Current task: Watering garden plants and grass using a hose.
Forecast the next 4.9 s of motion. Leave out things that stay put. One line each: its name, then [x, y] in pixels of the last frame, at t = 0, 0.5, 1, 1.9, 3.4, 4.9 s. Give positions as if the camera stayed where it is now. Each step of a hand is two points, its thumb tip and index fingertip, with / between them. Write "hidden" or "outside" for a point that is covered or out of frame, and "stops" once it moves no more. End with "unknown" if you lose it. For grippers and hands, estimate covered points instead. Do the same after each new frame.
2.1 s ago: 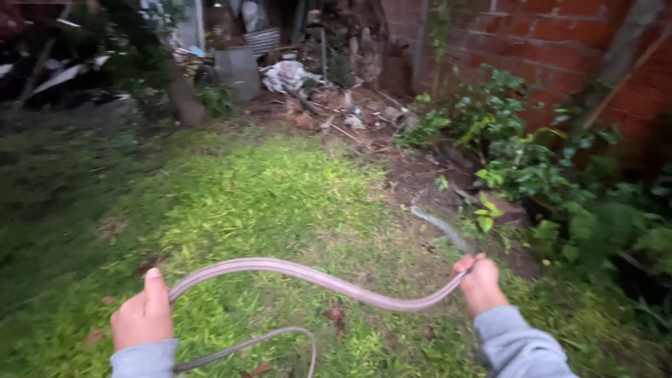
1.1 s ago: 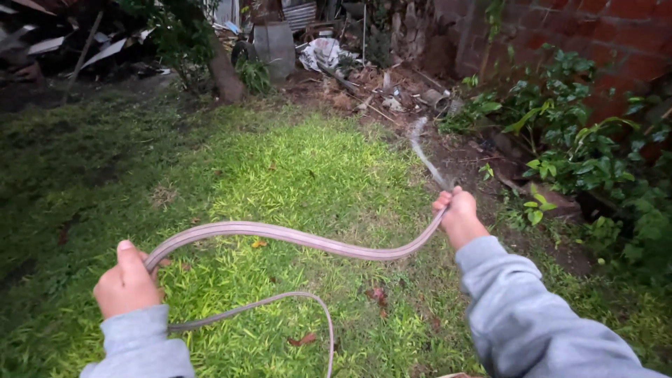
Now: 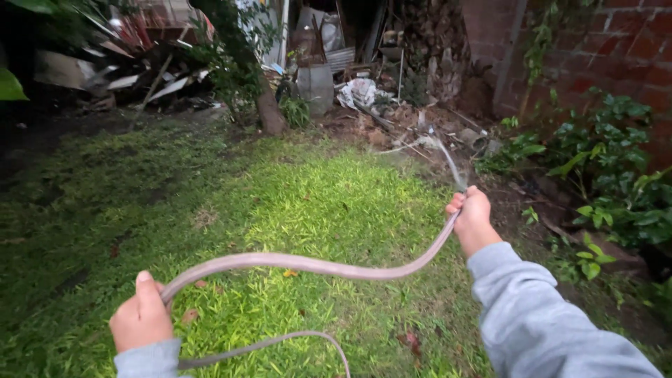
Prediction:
pinkish garden hose: [315, 267] [293, 281] [283, 278] [314, 284] [382, 298] outside
left hand: [141, 277]/[173, 304] [107, 297]/[144, 316] [94, 304]/[136, 319] [153, 279]/[184, 298] [248, 256]/[256, 278] [299, 348]/outside
right hand: [472, 188]/[468, 189] [423, 182]/[421, 187] [413, 176]/[406, 174] [434, 196]/[432, 200] [559, 284]/[555, 286] outside

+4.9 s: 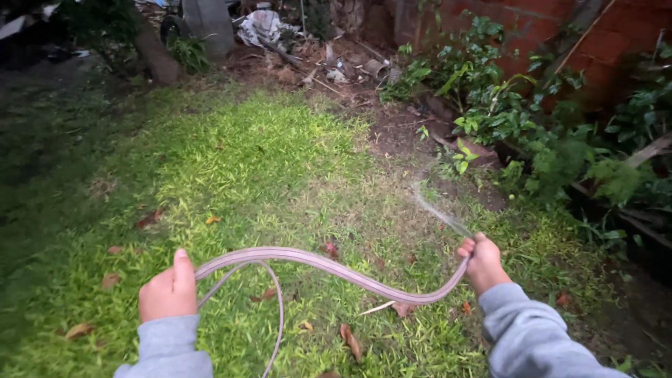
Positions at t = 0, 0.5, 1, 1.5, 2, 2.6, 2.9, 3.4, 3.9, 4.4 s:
pinkish garden hose: [334, 268] [338, 289] [318, 347] outside outside outside outside outside outside hidden
left hand: [180, 258]/[190, 287] [179, 273]/[185, 311] [128, 308]/[146, 331] [39, 364]/outside outside outside outside outside outside outside
right hand: [481, 232]/[476, 233] [504, 256]/[498, 258] [523, 323]/[521, 323] outside outside outside outside outside unknown

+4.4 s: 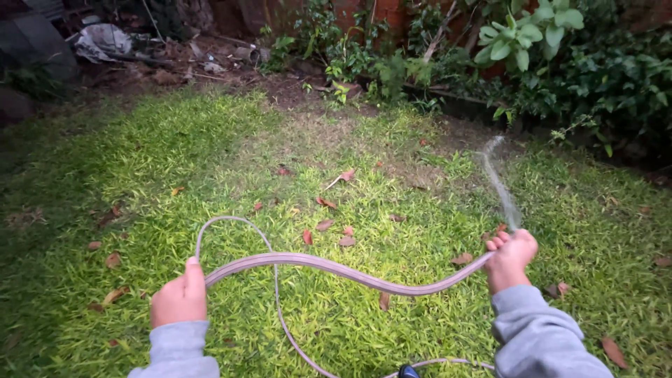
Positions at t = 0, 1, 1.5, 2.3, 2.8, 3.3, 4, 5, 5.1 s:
pinkish garden hose: [349, 273] [368, 270] [360, 272] [341, 278] [344, 279] [346, 273] [337, 270] [362, 278] [366, 278]
left hand: [190, 264]/[204, 299] [215, 250]/[224, 278] [211, 249]/[223, 283] [178, 260]/[193, 296] [179, 261]/[199, 295] [179, 260]/[197, 296] [167, 262]/[194, 289] [205, 252]/[218, 289] [214, 252]/[226, 289]
right hand: [521, 231]/[517, 229] [578, 244]/[575, 239] [528, 249]/[520, 247] [514, 204]/[511, 203] [511, 194]/[509, 191] [512, 173]/[513, 174] [481, 163]/[480, 164] [502, 221]/[497, 223] [507, 238]/[502, 243]

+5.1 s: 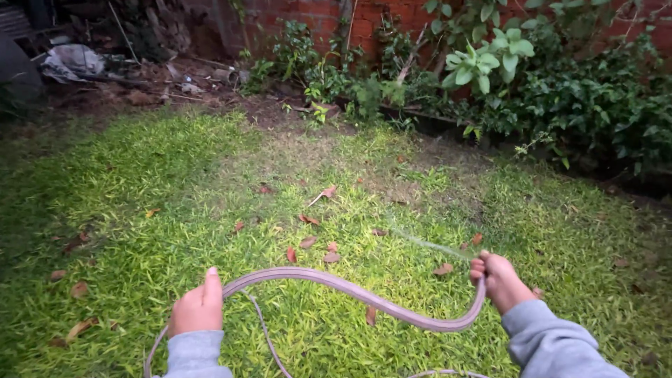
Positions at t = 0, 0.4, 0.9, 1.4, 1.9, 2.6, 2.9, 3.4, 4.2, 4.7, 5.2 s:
pinkish garden hose: [359, 293] [366, 300] [382, 287] [386, 284] [392, 281] [391, 281] [385, 281] [383, 279] [395, 289] [401, 300] [397, 294]
left hand: [210, 273]/[221, 311] [226, 274]/[231, 313] [230, 264]/[238, 298] [234, 254]/[240, 292] [235, 253]/[242, 290] [225, 258]/[232, 295] [215, 261]/[227, 296] [221, 260]/[231, 297] [248, 258]/[257, 287] [263, 258]/[269, 286] [251, 255]/[258, 283]
right hand: [487, 249]/[482, 254] [509, 277]/[507, 279] [558, 252]/[552, 245] [576, 248]/[573, 245] [598, 252]/[591, 245] [582, 224]/[567, 215] [565, 218]/[554, 213] [563, 241]/[549, 233] [575, 296]/[568, 288] [573, 326]/[571, 321] [590, 308]/[584, 296]

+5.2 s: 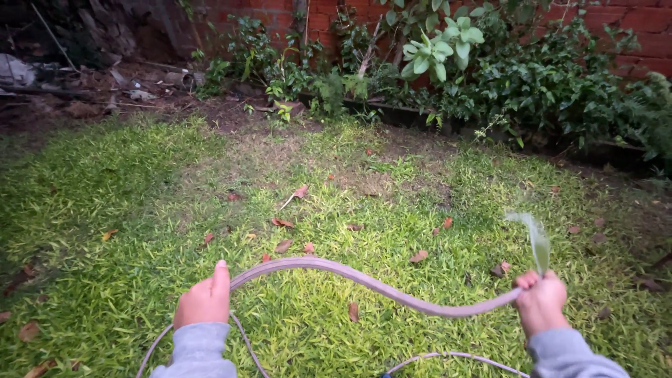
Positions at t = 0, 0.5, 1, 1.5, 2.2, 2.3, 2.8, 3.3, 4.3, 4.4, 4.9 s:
pinkish garden hose: [374, 285] [364, 282] [311, 298] [282, 281] [265, 268] [265, 262] [255, 248] [256, 250] [247, 271] [243, 271] [229, 274]
left hand: [219, 265]/[230, 293] [197, 278]/[214, 309] [123, 325]/[147, 341] [65, 343]/[107, 361] [76, 335]/[106, 348] [81, 330]/[112, 340] [87, 321]/[119, 331] [90, 319]/[127, 334] [48, 362]/[100, 369] [41, 366]/[92, 368] outside
right hand: [549, 274]/[543, 263] [538, 243]/[536, 240] [460, 220]/[460, 222] [426, 171]/[421, 175] [375, 189]/[376, 188] [366, 180]/[367, 181] [337, 176]/[335, 177] [344, 186]/[340, 185] [321, 178]/[321, 180] [320, 175]/[320, 176] [296, 155]/[297, 159]

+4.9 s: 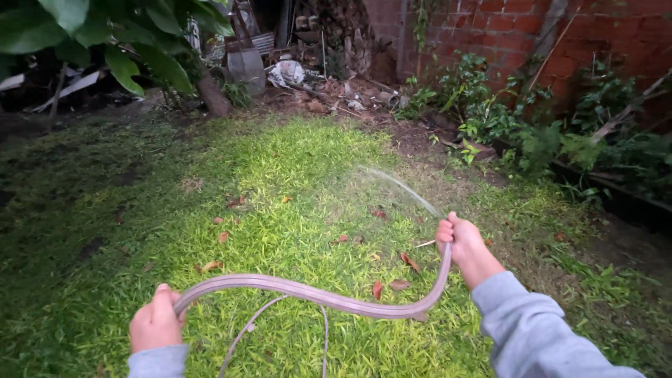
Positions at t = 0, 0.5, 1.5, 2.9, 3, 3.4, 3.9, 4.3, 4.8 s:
pinkish garden hose: [326, 298] [324, 307] [335, 306] [368, 321] [370, 320] [370, 314] [373, 313] [369, 307] [372, 305]
left hand: [160, 289]/[185, 313] [165, 294]/[188, 322] [177, 294]/[200, 318] [208, 281]/[223, 305] [210, 281]/[224, 303] [210, 280]/[225, 303] [208, 279]/[225, 302] [203, 279]/[218, 307] [217, 277]/[231, 298]
right hand: [454, 213]/[452, 218] [434, 225]/[432, 227] [479, 219]/[475, 219] [547, 257]/[538, 254] [553, 258]/[541, 251] [559, 246]/[547, 238] [557, 231]/[548, 229] [547, 198]/[539, 196] [532, 233]/[525, 232]

